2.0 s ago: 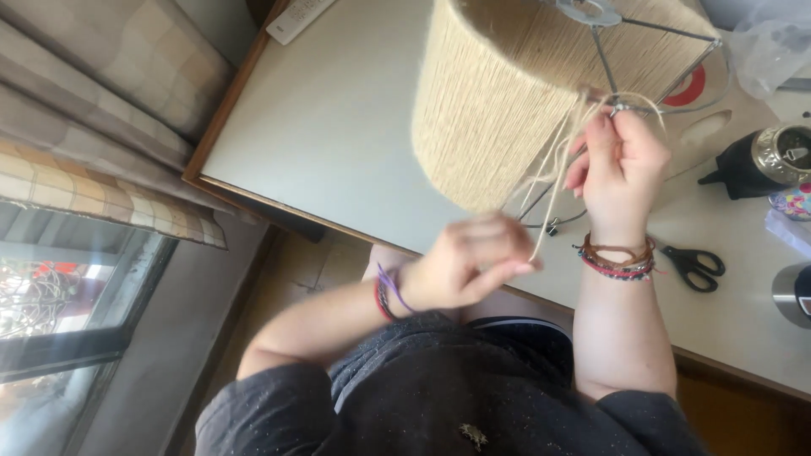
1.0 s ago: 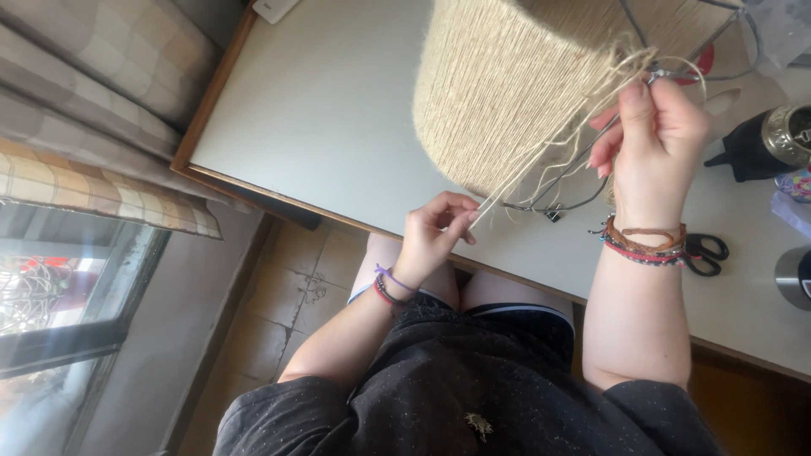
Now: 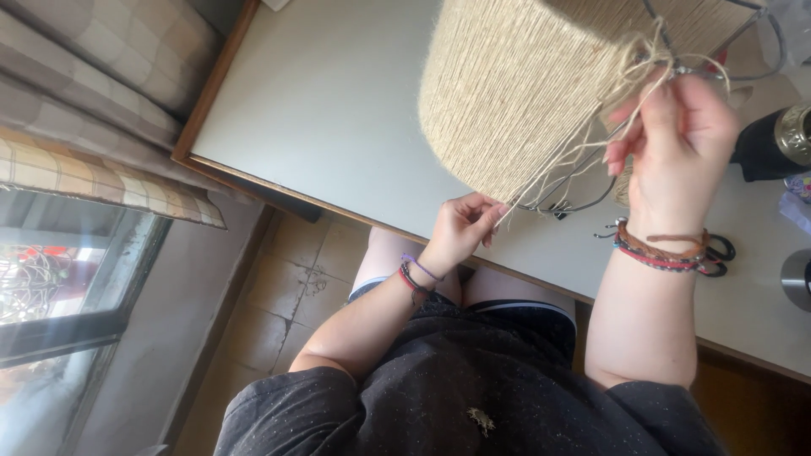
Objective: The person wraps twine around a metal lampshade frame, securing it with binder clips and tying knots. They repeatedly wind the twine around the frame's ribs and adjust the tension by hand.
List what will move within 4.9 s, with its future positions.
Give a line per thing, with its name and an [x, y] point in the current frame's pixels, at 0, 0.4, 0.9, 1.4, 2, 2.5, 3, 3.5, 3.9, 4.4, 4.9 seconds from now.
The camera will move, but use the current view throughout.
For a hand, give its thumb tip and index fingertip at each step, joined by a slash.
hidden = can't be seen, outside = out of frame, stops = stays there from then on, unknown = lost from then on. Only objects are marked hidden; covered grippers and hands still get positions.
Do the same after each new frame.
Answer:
twine-wrapped metal lampshade frame: [573, 73] [581, 67] [575, 56] [558, 51] [545, 51] [537, 60] [534, 65] [533, 63] [538, 65] [571, 66] [561, 61]
left hand: [505, 209]/[505, 217] [514, 213]/[512, 217] [499, 189]/[505, 196] [503, 181]/[511, 184] [509, 187]/[513, 194] [516, 198]/[523, 194] [512, 197]/[519, 191] [502, 194]/[504, 195] [502, 194]/[507, 201] [494, 197]/[498, 207] [530, 165]/[526, 165]
right hand: [652, 83]/[637, 106] [574, 142]/[586, 151] [782, 251]/[739, 280] [562, 258]/[561, 279] [525, 187]/[521, 166] [544, 179]/[540, 179] [527, 187]/[525, 174] [620, 175]/[630, 171] [543, 194]/[553, 188] [520, 186]/[518, 192] [526, 187]/[514, 210]

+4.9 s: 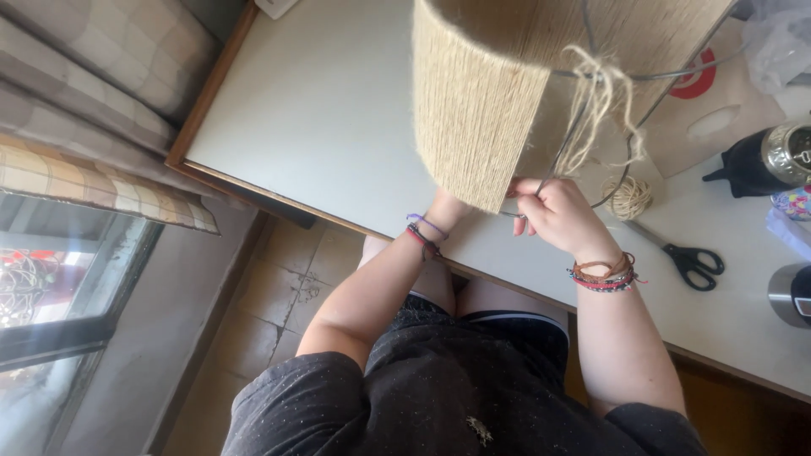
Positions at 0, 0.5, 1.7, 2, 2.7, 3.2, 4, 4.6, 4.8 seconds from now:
twine-wrapped metal lampshade frame: [558, 76] [561, 57] [553, 73] [543, 83] [533, 89] [541, 83] [545, 80] [537, 69] [534, 77]
ball of beige twine: [627, 198] [627, 198] [627, 198] [627, 198] [627, 198] [627, 198] [623, 194] [503, 158] [516, 150]
black binder clip: [553, 222] [553, 222] [553, 222] [553, 222] [551, 223] [557, 170] [503, 134] [471, 111] [466, 140]
left hand: [526, 176]/[522, 175] [523, 93]/[520, 37] [574, 100]/[566, 110] [528, 147]/[531, 144] [516, 189]/[520, 188] [510, 194]/[517, 191] [490, 125]/[490, 127] [459, 101]/[458, 106] [454, 133]/[457, 132]
right hand: [522, 198]/[510, 220] [535, 163]/[520, 140] [554, 136]/[543, 162] [536, 154]/[526, 174] [564, 220]/[579, 210] [573, 168]/[581, 177] [601, 213]/[632, 177] [583, 205]/[572, 189] [482, 192]/[502, 129]

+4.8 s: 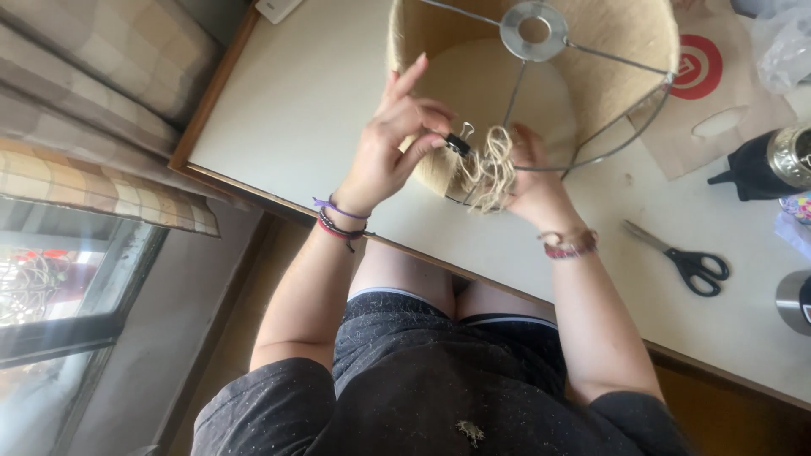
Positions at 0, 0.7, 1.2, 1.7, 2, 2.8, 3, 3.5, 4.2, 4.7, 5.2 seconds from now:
twine-wrapped metal lampshade frame: [522, 82] [530, 89] [530, 89] [530, 89] [530, 89] [525, 84] [521, 67] [522, 65] [522, 86] stops
ball of beige twine: [507, 155] [495, 55] [501, 369] [527, 324] [527, 278] [534, 243] [498, 208] [493, 160] [487, 129] [480, 49] [516, 343]
black binder clip: [457, 144] [449, 161] stops
left hand: [443, 138]/[448, 137] [516, 62]/[508, 28] [523, 351]/[548, 330] [536, 276]/[566, 257] [532, 254]/[531, 232] [479, 180]/[473, 185] [479, 144]/[478, 153] [464, 186]/[461, 189] [427, 195]/[422, 193] [490, 78]/[488, 21] [524, 366]/[555, 336]
right hand: [480, 195]/[500, 132] [509, 148]/[519, 86] [630, 244]/[577, 252] [575, 260]/[566, 251] [507, 283]/[528, 228] [512, 251]/[540, 215] [483, 217]/[506, 183] [480, 242]/[513, 181] [462, 144]/[471, 107] [480, 140]/[481, 70] [607, 239]/[554, 254]

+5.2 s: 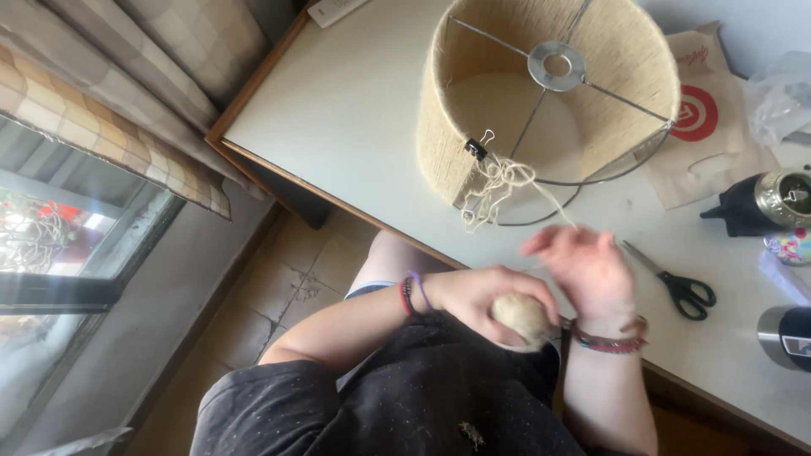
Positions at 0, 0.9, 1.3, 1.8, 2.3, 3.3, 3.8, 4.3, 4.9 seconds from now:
twine-wrapped metal lampshade frame: [542, 99] [542, 99] [542, 99] [543, 106] [548, 77] [542, 104] [544, 114] stops
ball of beige twine: [520, 320] [479, 304] [540, 260] [557, 279] [538, 222] [507, 134] [499, 105] [609, 222] [499, 310]
left hand: [522, 350]/[553, 324] [488, 320]/[486, 295] [540, 258]/[534, 220] [482, 205]/[474, 203] [512, 150]/[499, 163] [483, 216]/[476, 214] [521, 122]/[501, 66] [616, 219]/[667, 202] [496, 327]/[530, 303]
right hand: [608, 236]/[560, 245] [624, 256]/[600, 264] [519, 272]/[551, 283] [568, 299]/[583, 273] [489, 174]/[496, 149] [503, 149]/[494, 132] [510, 110]/[500, 118] [616, 214]/[610, 223] [549, 242]/[528, 227]

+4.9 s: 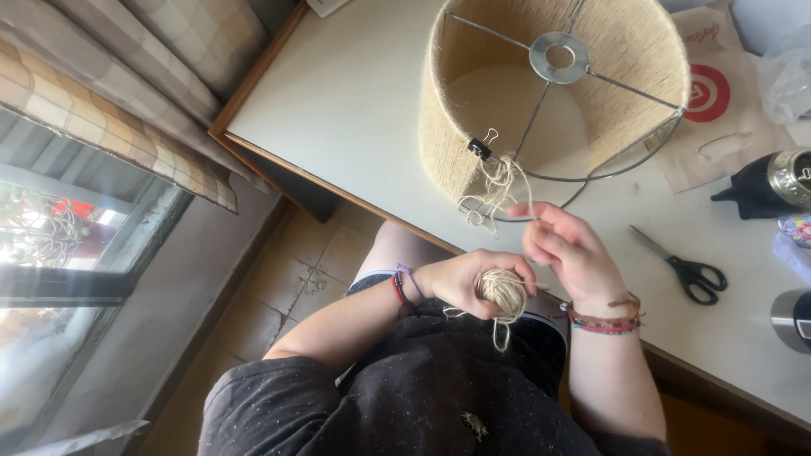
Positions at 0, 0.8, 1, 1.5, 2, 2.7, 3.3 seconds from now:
twine-wrapped metal lampshade frame: [547, 95] [547, 95] [547, 95] [547, 94] [554, 68] [552, 75] [554, 75]
ball of beige twine: [502, 294] [522, 257] [537, 253] [570, 254] [538, 183] [502, 104] [530, 65]
left hand: [499, 312]/[533, 287] [537, 287]/[541, 253] [539, 269]/[535, 217] [497, 183]/[489, 187] [517, 131]/[508, 140] [491, 173]/[486, 177] [537, 90]/[523, 50]
right hand: [552, 225]/[531, 211] [525, 293]/[525, 217] [509, 258]/[540, 219] [542, 264]/[572, 232] [500, 148]/[520, 128] [496, 141]/[526, 89] [496, 123]/[519, 67]

